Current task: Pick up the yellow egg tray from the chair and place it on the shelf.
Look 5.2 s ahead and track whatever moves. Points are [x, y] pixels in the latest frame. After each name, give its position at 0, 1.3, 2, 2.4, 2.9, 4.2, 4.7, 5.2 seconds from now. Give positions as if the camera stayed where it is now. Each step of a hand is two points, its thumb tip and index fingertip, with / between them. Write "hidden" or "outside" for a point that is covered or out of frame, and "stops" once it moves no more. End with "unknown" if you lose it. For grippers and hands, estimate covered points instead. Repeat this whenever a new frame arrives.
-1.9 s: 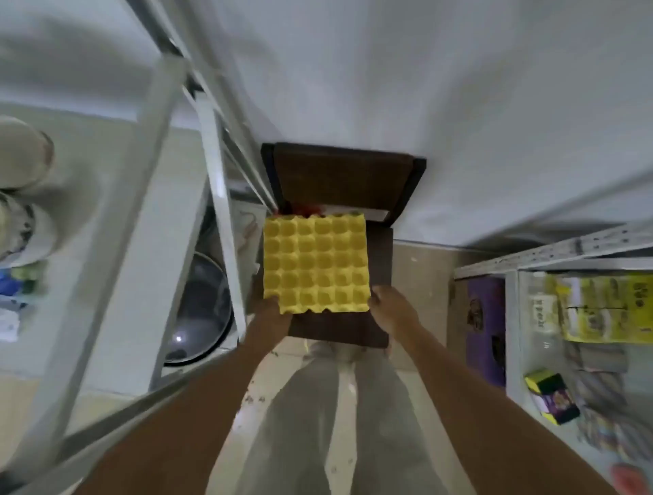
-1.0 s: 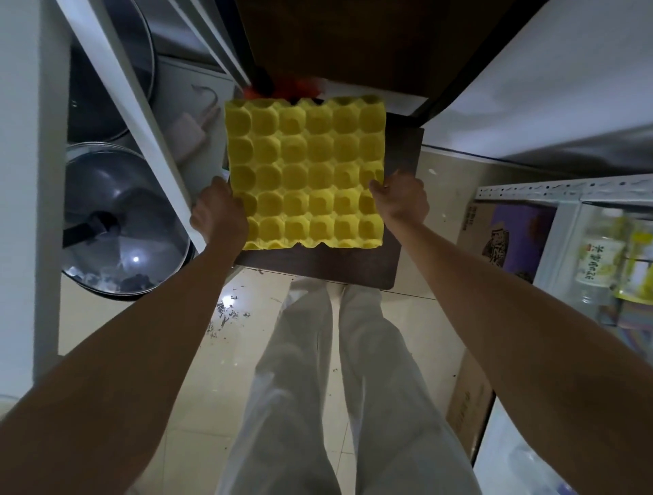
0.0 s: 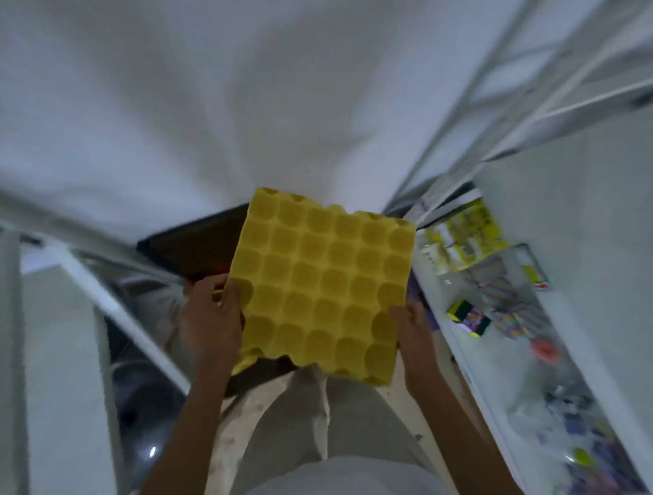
yellow egg tray: [320, 286] [642, 199] [630, 173] [630, 173] [630, 173] [630, 173] [630, 173] [637, 171]
yellow egg tray: hidden hidden [244, 303] [244, 303] [243, 315] [567, 418] outside outside
left hand: [230, 282]/[231, 279] [592, 160]/[579, 146] [522, 191]/[521, 159] [255, 338]/[250, 329] [215, 353]/[211, 355] [445, 337]/[440, 349] outside [652, 240]/outside
right hand: [390, 307]/[391, 313] [644, 257]/[649, 256] [572, 232]/[596, 207] [313, 313]/[314, 306] [292, 304]/[296, 303] outside outside outside

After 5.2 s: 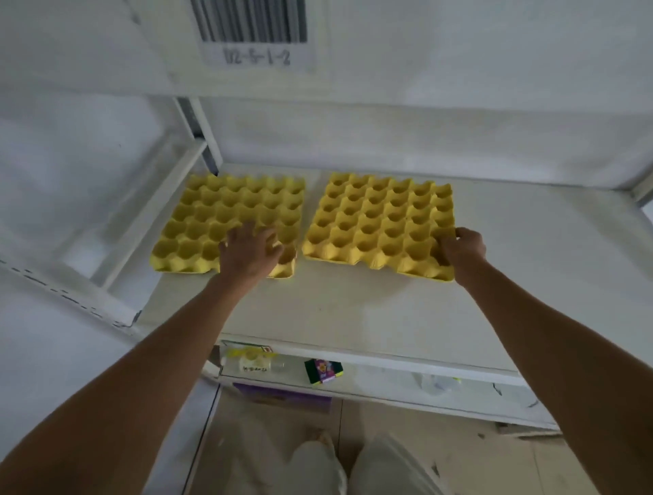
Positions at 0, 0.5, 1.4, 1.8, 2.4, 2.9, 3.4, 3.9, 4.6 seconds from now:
yellow egg tray: [382, 223] [370, 201] stops
left hand: [282, 250]/[274, 233] [279, 258]/[276, 236] [264, 286]/[244, 260] outside outside outside outside outside outside
right hand: [441, 235]/[439, 234] [376, 233]/[383, 216] [332, 255]/[332, 229] outside outside outside outside outside outside

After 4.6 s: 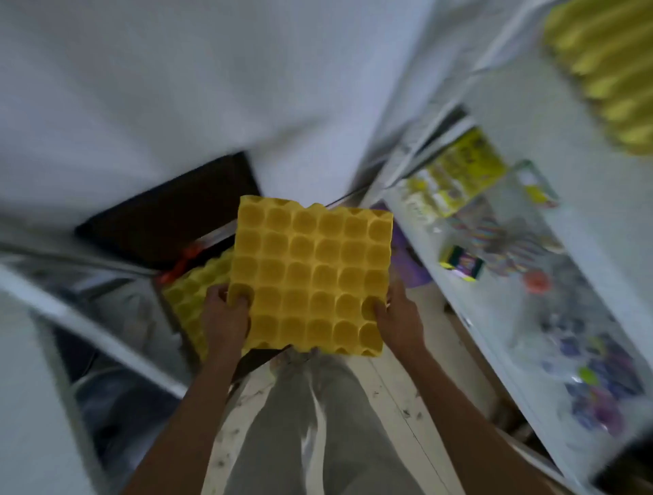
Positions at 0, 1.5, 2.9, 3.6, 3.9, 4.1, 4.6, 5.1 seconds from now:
yellow egg tray: [311, 276] [634, 258] [623, 254] [644, 260] stops
left hand: [243, 293]/[237, 291] [598, 187]/[598, 179] [641, 132]/[648, 100] [572, 274]/[548, 233] outside/[395, 485] outside outside [241, 396]/[226, 387]
right hand: [377, 301]/[388, 291] outside outside outside [603, 483]/[565, 434] outside/[428, 481] outside [305, 343]/[307, 332]

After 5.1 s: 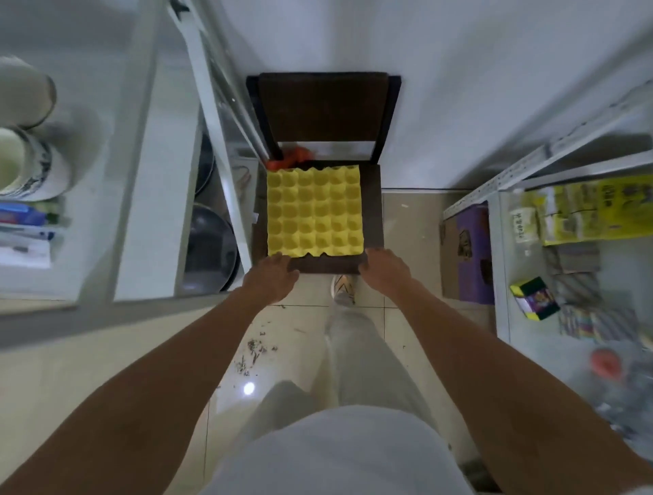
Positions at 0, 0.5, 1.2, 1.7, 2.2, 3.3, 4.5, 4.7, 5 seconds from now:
yellow egg tray: [314, 211] [314, 214] [317, 213] [327, 201] [502, 318] outside outside outside outside
left hand: [294, 270]/[285, 259] [271, 230]/[261, 224] [262, 218]/[262, 220] [265, 203]/[266, 199] [420, 271]/[410, 253] outside outside outside outside
right hand: [365, 263]/[369, 258] [362, 217]/[365, 216] [363, 214]/[367, 214] [379, 218]/[387, 214] [565, 453]/[601, 469] outside outside outside outside

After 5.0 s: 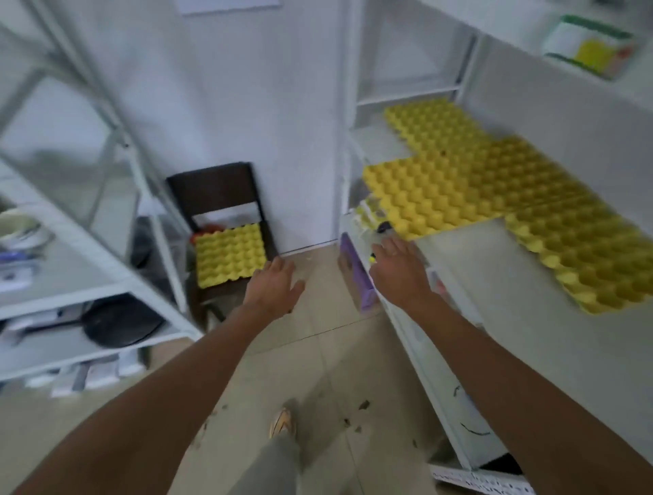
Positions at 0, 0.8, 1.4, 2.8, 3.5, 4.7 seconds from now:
yellow egg tray: [231, 255] [231, 255] [231, 255] [238, 248] [303, 212] [469, 289]
left hand: [301, 280]/[293, 270] [174, 283]/[174, 279] [205, 246]/[202, 249] [197, 253]/[199, 253] [259, 188]/[261, 187] [434, 228]/[439, 227]
right hand: [378, 265]/[379, 250] [242, 263]/[247, 259] [250, 233]/[256, 237] [272, 243]/[272, 242] [318, 241]/[322, 241] [515, 356]/[516, 365]

